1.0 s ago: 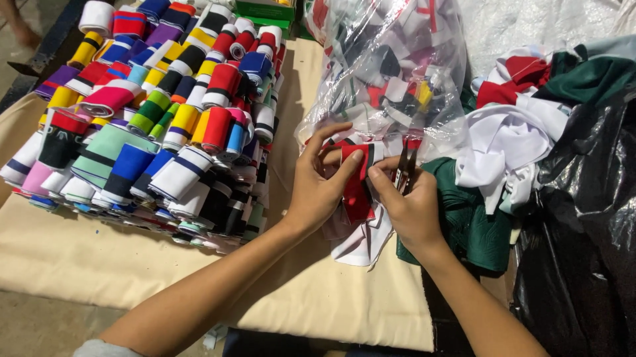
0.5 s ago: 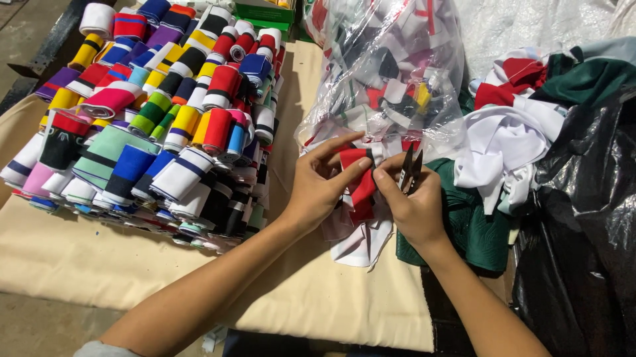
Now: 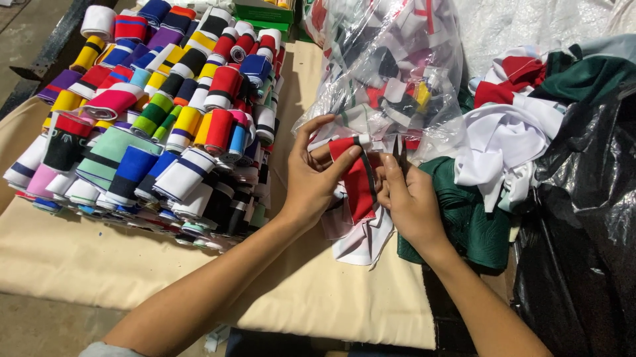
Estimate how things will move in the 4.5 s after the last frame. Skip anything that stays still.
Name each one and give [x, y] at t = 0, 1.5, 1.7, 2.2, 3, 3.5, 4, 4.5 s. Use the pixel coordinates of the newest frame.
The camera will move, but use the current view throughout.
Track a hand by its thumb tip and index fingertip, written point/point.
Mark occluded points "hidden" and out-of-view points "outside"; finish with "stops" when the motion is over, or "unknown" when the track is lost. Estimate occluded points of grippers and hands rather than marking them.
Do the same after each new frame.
red and black thread snips: [400, 159] [398, 173] [399, 173] [398, 173] hidden hidden hidden hidden
left hand: [357, 151]/[332, 116] [354, 155]/[315, 115] [356, 156]/[317, 116] [356, 157]/[317, 118] [359, 159]/[325, 120] [361, 160]/[348, 124] [363, 161]/[350, 124] [364, 159]/[354, 127]
right hand: [389, 154]/[369, 174] [373, 169]/[363, 153] [371, 168]/[363, 152] [372, 168]/[361, 157] [374, 165]/[360, 169] [373, 165]/[361, 180] [374, 163]/[366, 190] [374, 167]/[371, 189]

